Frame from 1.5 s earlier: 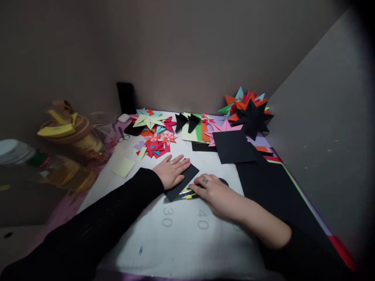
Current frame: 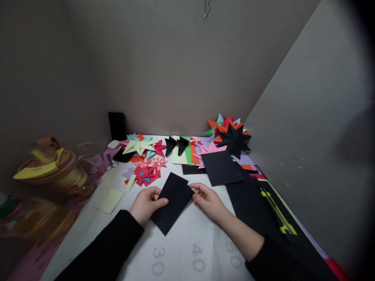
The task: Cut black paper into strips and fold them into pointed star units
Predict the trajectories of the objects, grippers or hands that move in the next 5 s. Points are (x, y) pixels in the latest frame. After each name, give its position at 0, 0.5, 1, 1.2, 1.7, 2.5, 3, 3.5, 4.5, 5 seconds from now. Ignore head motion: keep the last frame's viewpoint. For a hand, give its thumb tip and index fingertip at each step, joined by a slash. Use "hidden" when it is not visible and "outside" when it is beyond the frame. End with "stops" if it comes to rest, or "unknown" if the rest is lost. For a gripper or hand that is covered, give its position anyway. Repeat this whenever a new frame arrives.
black paper strip: (169, 201) (168, 201) (172, 200) (172, 198) (175, 201) (131, 193) (107, 201) stops
black paper strip: (185, 197) (177, 220) (180, 234) (198, 227) (182, 208) hidden hidden hidden hidden hidden
black paper square: (221, 168) (221, 168) (221, 168) (221, 168) (221, 168) (225, 170) (167, 190) (171, 208) (181, 198) (180, 197)
left hand: (170, 200)/(160, 200) (166, 194)/(159, 201) (162, 198)/(168, 191) (162, 200)/(168, 190) (168, 199)/(171, 189) (114, 197)/(118, 180) (130, 181)/(159, 176) (159, 201)/(163, 188) (170, 207)/(155, 193) (164, 204)/(160, 210)
right hand: (192, 195)/(189, 189) (190, 201)/(194, 204) (196, 209)/(196, 214) (199, 201)/(196, 202) (196, 194)/(197, 197) (203, 193)/(212, 178) (188, 231)/(175, 220) (202, 216)/(195, 215) (198, 195)/(206, 204) (203, 192)/(209, 199)

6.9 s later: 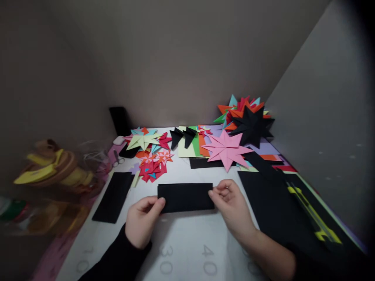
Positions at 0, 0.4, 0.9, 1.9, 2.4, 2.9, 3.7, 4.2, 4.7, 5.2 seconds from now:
left hand: (162, 200)/(161, 208) (160, 199)/(156, 207) (161, 200)/(156, 205) (160, 200)/(154, 205) (160, 199)/(153, 206) (159, 199)/(148, 200) (161, 199)/(153, 194) (161, 199)/(153, 195) (166, 200)/(160, 203) (164, 201)/(158, 201)
right hand: (209, 190)/(217, 189) (208, 193)/(218, 192) (209, 196)/(218, 194) (209, 196)/(218, 195) (209, 198)/(217, 195) (209, 194)/(217, 194) (210, 191)/(217, 190) (209, 190)/(217, 191) (210, 191)/(217, 194) (208, 188)/(216, 186)

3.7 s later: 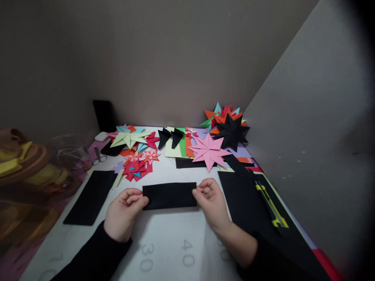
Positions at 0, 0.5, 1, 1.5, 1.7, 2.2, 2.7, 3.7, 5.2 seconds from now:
black paper square: (170, 196) (170, 196) (171, 197) (170, 197) (171, 197) (172, 200) (172, 199) (165, 203) (167, 201)
left hand: (148, 198)/(139, 193) (147, 198)/(139, 194) (152, 199)/(146, 202) (151, 200)/(145, 200) (151, 199)/(145, 201) (153, 202)/(147, 203) (153, 202)/(146, 203) (144, 205)/(150, 198) (152, 224)/(164, 197)
right hand: (195, 190)/(201, 189) (195, 189)/(201, 189) (195, 189)/(201, 192) (193, 187)/(201, 185) (193, 186)/(197, 182) (191, 190)/(194, 185) (191, 190)/(194, 185) (186, 194)/(179, 190) (197, 214)/(185, 206)

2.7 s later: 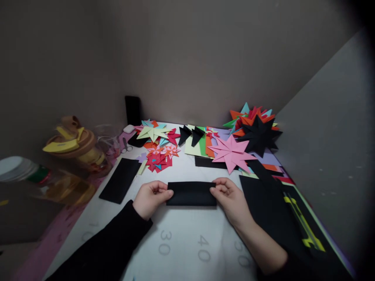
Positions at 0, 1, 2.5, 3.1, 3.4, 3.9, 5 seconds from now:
black paper square: (192, 194) (183, 196) (185, 195) (184, 196) (193, 193) (196, 191) (198, 179)
left hand: (174, 193)/(167, 193) (164, 195)/(170, 189) (170, 213)/(183, 191) (171, 192)/(168, 193) (176, 189)/(172, 193) (176, 190)/(170, 197) (179, 186)/(173, 193)
right hand: (212, 188)/(214, 184) (204, 192)/(198, 186) (214, 213)/(202, 203) (205, 192)/(205, 178) (214, 186)/(216, 194) (218, 185)/(219, 192) (203, 189)/(205, 194)

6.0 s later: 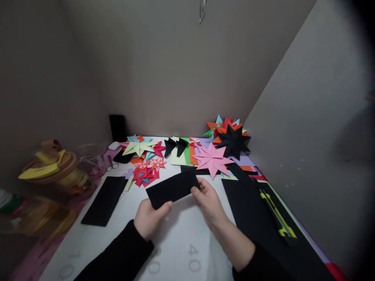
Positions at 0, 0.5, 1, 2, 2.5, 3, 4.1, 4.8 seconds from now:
yellow and black utility knife: (277, 215) (277, 215) (277, 215) (277, 215) (269, 199) (229, 202) (220, 192) (208, 196)
black paper square: (173, 188) (178, 179) (179, 191) (180, 194) (178, 198) (180, 198) (179, 192) (179, 192)
left hand: (172, 202)/(168, 208) (167, 195)/(163, 193) (175, 201)/(176, 203) (148, 191)/(144, 196) (173, 210)/(177, 204) (181, 211)/(183, 182) (181, 203)/(179, 180) (180, 202)/(184, 186)
right hand: (194, 186)/(195, 185) (191, 189)/(193, 196) (174, 203)/(177, 208) (196, 190)/(198, 187) (268, 206)/(273, 196) (241, 213)/(230, 199) (234, 196)/(221, 187) (217, 198)/(201, 192)

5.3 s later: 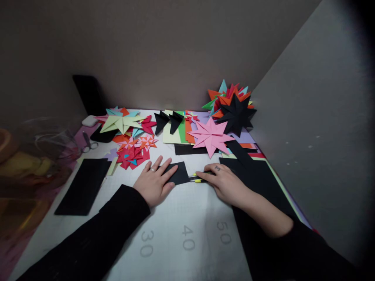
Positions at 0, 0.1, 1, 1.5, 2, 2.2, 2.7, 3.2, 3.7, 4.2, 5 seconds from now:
yellow and black utility knife: (203, 178) (203, 178) (204, 182) (204, 179) (201, 177) (200, 176) (198, 180) (178, 214) (272, 171) (275, 191) (275, 191)
black paper square: (172, 174) (172, 174) (168, 183) (166, 188) (168, 189) (168, 189) (168, 189) (167, 189) (166, 189) (167, 186) (173, 177)
right hand: (213, 180)/(195, 174) (214, 179)/(196, 174) (216, 186)/(199, 178) (216, 180)/(199, 173) (213, 176)/(196, 171) (213, 175)/(196, 172) (211, 178)/(194, 175) (188, 211)/(170, 211) (272, 178)/(276, 168) (201, 177)/(198, 159) (179, 175)/(183, 174)

